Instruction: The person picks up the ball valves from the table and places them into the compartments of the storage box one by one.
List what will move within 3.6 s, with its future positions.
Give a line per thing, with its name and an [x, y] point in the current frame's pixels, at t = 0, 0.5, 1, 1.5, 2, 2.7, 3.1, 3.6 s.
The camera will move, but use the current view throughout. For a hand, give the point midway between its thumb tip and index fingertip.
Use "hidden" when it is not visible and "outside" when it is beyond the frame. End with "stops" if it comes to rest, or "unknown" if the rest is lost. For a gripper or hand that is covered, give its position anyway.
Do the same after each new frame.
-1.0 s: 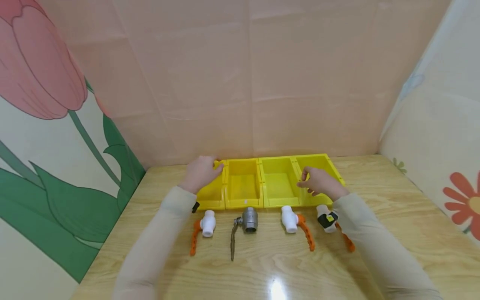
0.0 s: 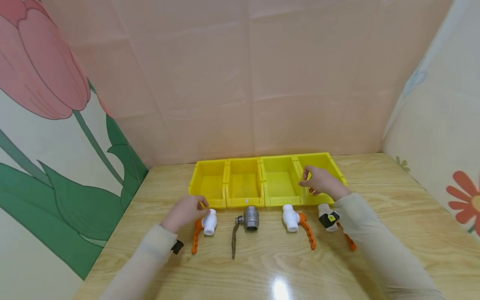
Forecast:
white plastic ball valve with orange handle: [209, 223] [209, 223] [209, 224] [212, 225] [212, 223] [208, 187] [210, 163] [213, 168]
left hand: [218, 211] [222, 217] [226, 219] [230, 223] [228, 221] [221, 182] [223, 158] [227, 161]

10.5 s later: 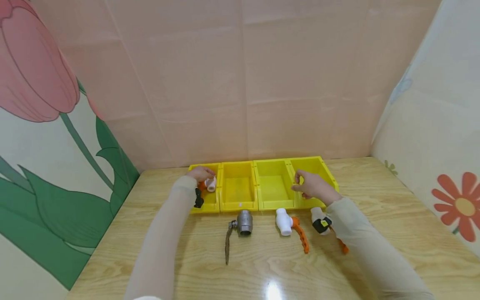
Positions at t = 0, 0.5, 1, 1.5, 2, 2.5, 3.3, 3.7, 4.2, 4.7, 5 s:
gray metal ball valve: [244, 223] [244, 223] [244, 223] [244, 223] [244, 223] [245, 223] [249, 223] [251, 223] [250, 223] [253, 219] [253, 196]
left hand: [222, 176] [227, 163] [251, 176] [255, 208] [257, 219] [262, 222] [267, 224] [270, 225] [270, 225] [272, 218] [271, 192]

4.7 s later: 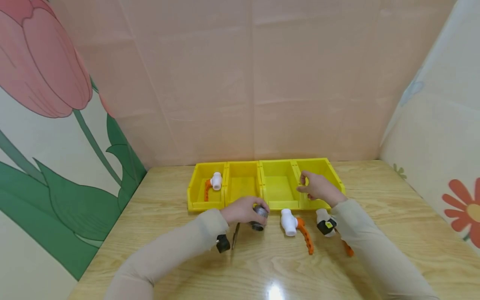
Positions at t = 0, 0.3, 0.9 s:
gray metal ball valve: [258, 218] [259, 196] [248, 152]
left hand: [277, 218] [277, 192] [263, 145]

